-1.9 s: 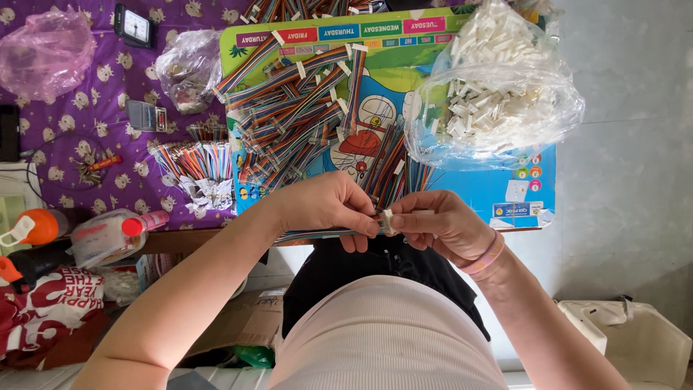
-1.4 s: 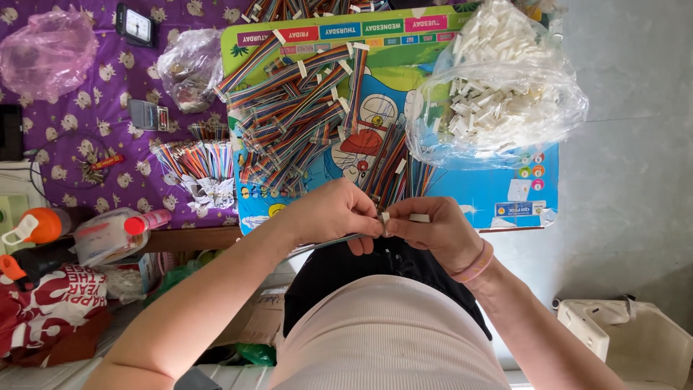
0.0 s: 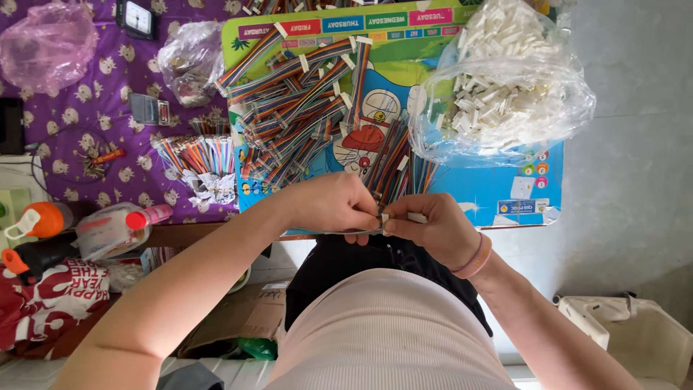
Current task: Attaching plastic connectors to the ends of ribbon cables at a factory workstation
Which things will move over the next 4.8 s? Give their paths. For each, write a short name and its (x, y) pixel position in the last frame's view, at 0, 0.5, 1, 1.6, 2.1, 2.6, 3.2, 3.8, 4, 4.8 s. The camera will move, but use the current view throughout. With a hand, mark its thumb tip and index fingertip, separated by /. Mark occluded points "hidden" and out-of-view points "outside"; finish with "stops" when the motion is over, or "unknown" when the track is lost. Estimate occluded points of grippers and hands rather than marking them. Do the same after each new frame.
multicolored ribbon cable: (336, 232) (371, 205) (329, 204) hidden hidden hidden hidden hidden hidden hidden
small white plastic connector: (384, 220) (390, 203) (392, 203) hidden hidden hidden hidden hidden hidden hidden
multicolored ribbon cable: hidden hidden hidden hidden (378, 159) (374, 143) (366, 165) (368, 206) (370, 208) (389, 188)
left hand: (376, 226)/(369, 240) (380, 205)/(361, 223) (376, 203)/(362, 216) (362, 151)/(356, 146) (374, 186)/(366, 195) (399, 189)/(399, 192) (355, 113)/(372, 110) (403, 174)/(399, 185) (408, 177)/(405, 187) (395, 189)/(396, 198)
right hand: (385, 220)/(381, 218) (388, 211)/(388, 203) (392, 212)/(390, 207) (444, 160)/(431, 167) (372, 200)/(367, 201) (391, 207)/(384, 208) (397, 227)/(401, 233) (416, 149)/(405, 164) (406, 152)/(399, 163) (416, 182)/(397, 149)

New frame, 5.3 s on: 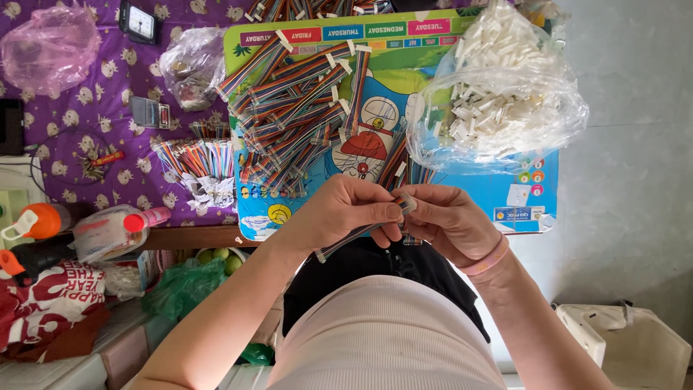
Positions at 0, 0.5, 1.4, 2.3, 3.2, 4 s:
multicolored ribbon cable: (360, 231) (363, 241) (339, 233) (342, 234) (345, 232) (390, 221)
small white plastic connector: (409, 203) (417, 228) (404, 220) stops
left hand: (401, 213)/(405, 218) (408, 237)/(409, 243) (391, 229)/(390, 234) (390, 226)/(390, 235) (391, 217)/(392, 231) (388, 217)/(381, 237)
right hand: (404, 205)/(396, 193) (409, 225)/(397, 214) (414, 225)/(405, 213) (406, 226)/(404, 217) (407, 227)/(405, 218) (402, 225)/(400, 221)

